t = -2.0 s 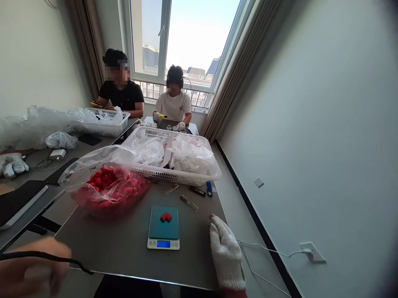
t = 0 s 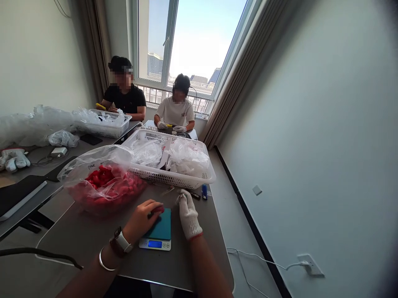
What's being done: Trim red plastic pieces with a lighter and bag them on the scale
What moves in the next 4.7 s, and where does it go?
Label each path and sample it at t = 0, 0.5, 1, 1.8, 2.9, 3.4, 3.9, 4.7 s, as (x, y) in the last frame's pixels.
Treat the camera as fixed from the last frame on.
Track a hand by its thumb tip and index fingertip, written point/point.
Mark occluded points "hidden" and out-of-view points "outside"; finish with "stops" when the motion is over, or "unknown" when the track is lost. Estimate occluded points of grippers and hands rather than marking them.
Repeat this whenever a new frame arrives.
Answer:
small red plastic piece: (159, 211) (167, 197) (172, 199) (171, 200) (172, 198) (176, 202) stops
clear yellowish lighter: (181, 198) (184, 199) (187, 201) (181, 202) (184, 205) stops
left hand: (159, 211)/(164, 206) (170, 199)/(171, 193) (174, 202)/(173, 197) (172, 202)/(172, 198) (173, 201)/(169, 197) (177, 204)/(173, 203) (176, 203)/(172, 203) (175, 200)/(173, 202)

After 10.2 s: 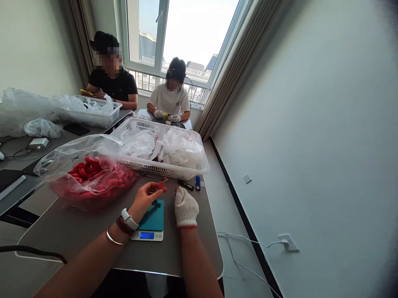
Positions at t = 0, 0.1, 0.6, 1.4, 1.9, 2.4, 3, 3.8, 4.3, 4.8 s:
small red plastic piece: (162, 187) (161, 186) (156, 182) (164, 192) (170, 192) (166, 195) (168, 194) (167, 195) (170, 193) (163, 192)
clear yellowish lighter: hidden (177, 192) (170, 203) stops
left hand: (165, 189)/(162, 187) (164, 188)/(162, 187) (157, 184)/(156, 182) (166, 194)/(165, 195) (166, 194)/(166, 189) (164, 191)/(162, 198) (166, 195)/(170, 190) (165, 196)/(167, 192) (165, 193)/(170, 187) (163, 190)/(162, 197)

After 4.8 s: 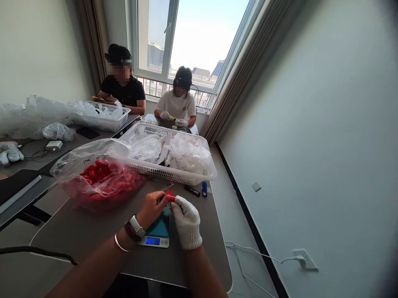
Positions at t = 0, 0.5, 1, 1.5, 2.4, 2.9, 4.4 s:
right hand: (173, 203)/(172, 199) (175, 203)/(172, 201) (176, 201)/(173, 200) (187, 199)/(184, 194) (178, 202)/(170, 200) stops

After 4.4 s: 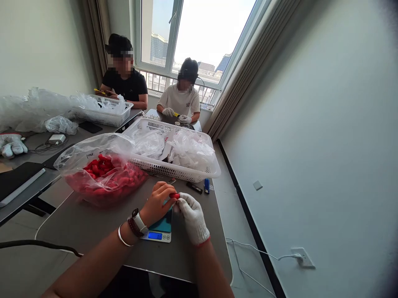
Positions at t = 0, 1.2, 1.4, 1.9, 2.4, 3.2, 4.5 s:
small red plastic piece: (175, 196) (177, 199) (176, 198) (178, 194) (178, 197) (169, 192) (150, 164)
left hand: (177, 197)/(177, 196) (177, 200)/(180, 193) (176, 199)/(181, 186) (174, 197)/(177, 180) (175, 200)/(180, 186) (170, 193)/(172, 194) (152, 167)/(155, 165)
right hand: (179, 198)/(175, 199) (186, 198)/(175, 198) (185, 198)/(174, 198) (181, 197)/(179, 193) (180, 199)/(180, 196) (184, 186)/(184, 186) (186, 163)/(181, 162)

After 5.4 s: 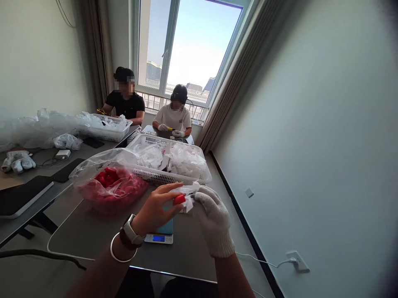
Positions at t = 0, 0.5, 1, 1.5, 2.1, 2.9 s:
small red plastic piece: (179, 199) (177, 198) (179, 199) (180, 209) hidden hidden
small white plastic bag: (188, 195) (185, 210) (187, 209) (188, 212) (180, 217) (179, 217)
left hand: (183, 205)/(186, 198) (179, 201)/(182, 192) (181, 203)/(187, 197) (182, 213)/(187, 198) (182, 205)/(180, 210) (189, 245)/(170, 192)
right hand: (196, 201)/(192, 197) (204, 211)/(202, 209) (203, 215)/(200, 212) (207, 220)/(205, 217) (195, 213)/(195, 203) (180, 208)/(176, 210)

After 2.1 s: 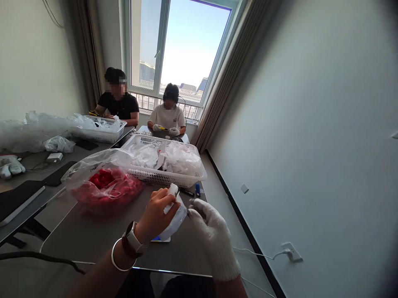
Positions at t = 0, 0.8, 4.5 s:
left hand: (178, 202)/(175, 207) (184, 240)/(165, 190) (155, 200)/(156, 206)
right hand: (190, 209)/(190, 200) (175, 205)/(171, 207) (168, 152)/(175, 144)

